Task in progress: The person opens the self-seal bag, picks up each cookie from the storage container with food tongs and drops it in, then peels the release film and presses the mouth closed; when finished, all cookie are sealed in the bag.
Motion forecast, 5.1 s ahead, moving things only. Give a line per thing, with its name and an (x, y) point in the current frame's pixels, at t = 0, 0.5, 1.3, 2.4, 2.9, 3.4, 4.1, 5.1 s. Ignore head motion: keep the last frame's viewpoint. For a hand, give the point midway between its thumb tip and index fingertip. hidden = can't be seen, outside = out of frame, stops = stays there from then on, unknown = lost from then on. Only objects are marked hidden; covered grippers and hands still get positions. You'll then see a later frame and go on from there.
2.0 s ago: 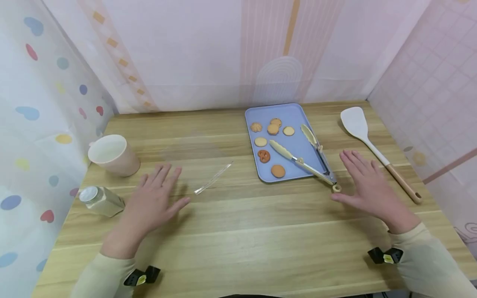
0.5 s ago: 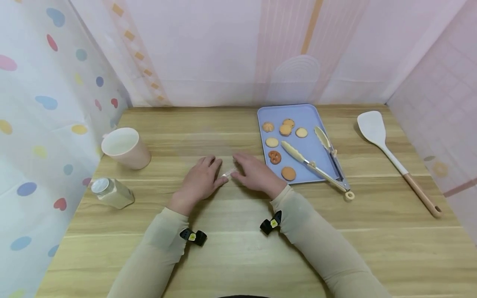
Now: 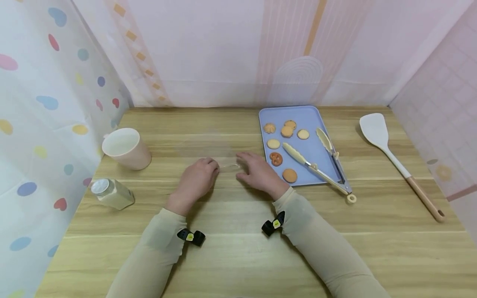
clear plastic self-seal bag: (210, 151) (218, 153) (226, 153) (222, 156) (214, 152) (220, 156) (226, 158) (219, 163)
left hand: (208, 169) (215, 164) (210, 161) (205, 161) (201, 152) (206, 152) (199, 157) (202, 152)
right hand: (225, 163) (224, 156) (226, 148) (226, 157) (203, 173) (217, 163) (232, 161) (225, 147)

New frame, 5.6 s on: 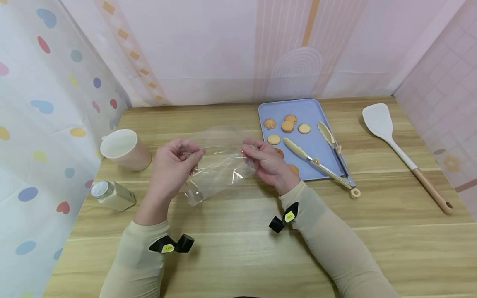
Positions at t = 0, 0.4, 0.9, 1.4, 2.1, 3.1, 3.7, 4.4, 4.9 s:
clear plastic self-seal bag: (219, 163) (218, 161) (215, 157) (216, 156) (222, 157) (224, 161) (216, 158) (221, 157) (234, 158)
left hand: (193, 152) (192, 152) (194, 153) (194, 151) (196, 150) (204, 148) (189, 147) (196, 144) (208, 147)
right hand: (233, 145) (233, 142) (204, 176) (216, 174) (230, 156) (225, 154) (222, 154) (234, 153) (240, 169)

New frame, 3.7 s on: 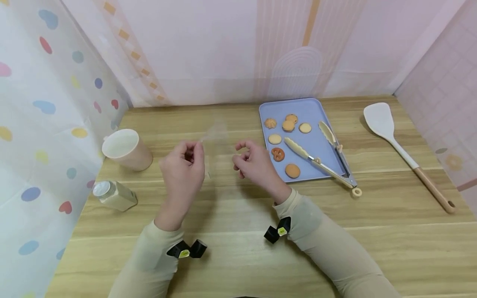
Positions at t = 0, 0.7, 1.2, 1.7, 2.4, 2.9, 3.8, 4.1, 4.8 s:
clear plastic self-seal bag: (218, 157) (222, 157) (235, 158) (226, 156) (227, 155) (227, 152) (225, 152) (223, 152) (218, 150)
left hand: (190, 146) (197, 144) (209, 147) (199, 144) (204, 142) (204, 143) (207, 141) (206, 140) (201, 137)
right hand: (223, 154) (235, 153) (241, 169) (230, 163) (225, 166) (298, 160) (316, 164) (320, 162) (321, 161)

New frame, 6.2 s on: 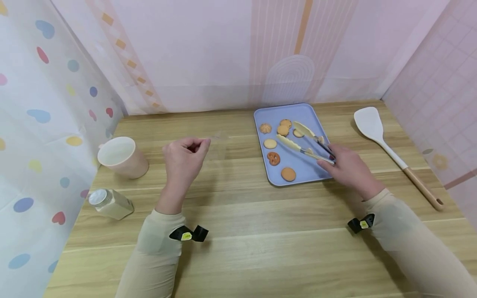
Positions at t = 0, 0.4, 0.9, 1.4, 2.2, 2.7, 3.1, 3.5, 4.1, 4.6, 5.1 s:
clear plastic self-seal bag: (214, 152) (214, 153) (215, 153) (216, 153) (216, 153) (216, 153) (219, 155) (219, 159) stops
cream-tipped metal food tongs: (316, 148) (312, 146) (309, 146) (308, 146) (308, 151) (294, 167) (275, 182) (262, 174) (259, 168) (250, 168) (246, 165)
small golden cookie: (283, 130) (283, 130) (283, 130) (283, 130) (276, 131) (255, 145) (231, 165) (223, 159) (225, 155) (220, 161) (218, 159)
left hand: (198, 142) (198, 143) (199, 143) (198, 143) (200, 143) (201, 144) (204, 146) (207, 148) (212, 151) (211, 149) (209, 146)
right hand: (310, 156) (306, 154) (303, 155) (302, 153) (306, 158) (296, 174) (276, 188) (262, 183) (256, 177) (246, 176) (239, 174)

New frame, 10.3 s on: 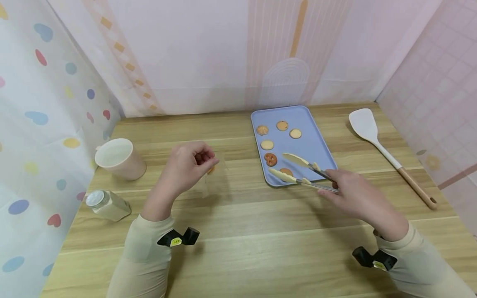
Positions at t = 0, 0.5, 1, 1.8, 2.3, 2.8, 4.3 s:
cream-tipped metal food tongs: (311, 176) (319, 178) (321, 174) (325, 176) (323, 178) (323, 179) (282, 194)
round orange-brown cookie: (285, 174) (285, 174) (288, 170) (292, 164) (292, 164) (291, 164) (233, 179)
right hand: (308, 185) (316, 190) (318, 184) (322, 189) (320, 191) (318, 189) (276, 203)

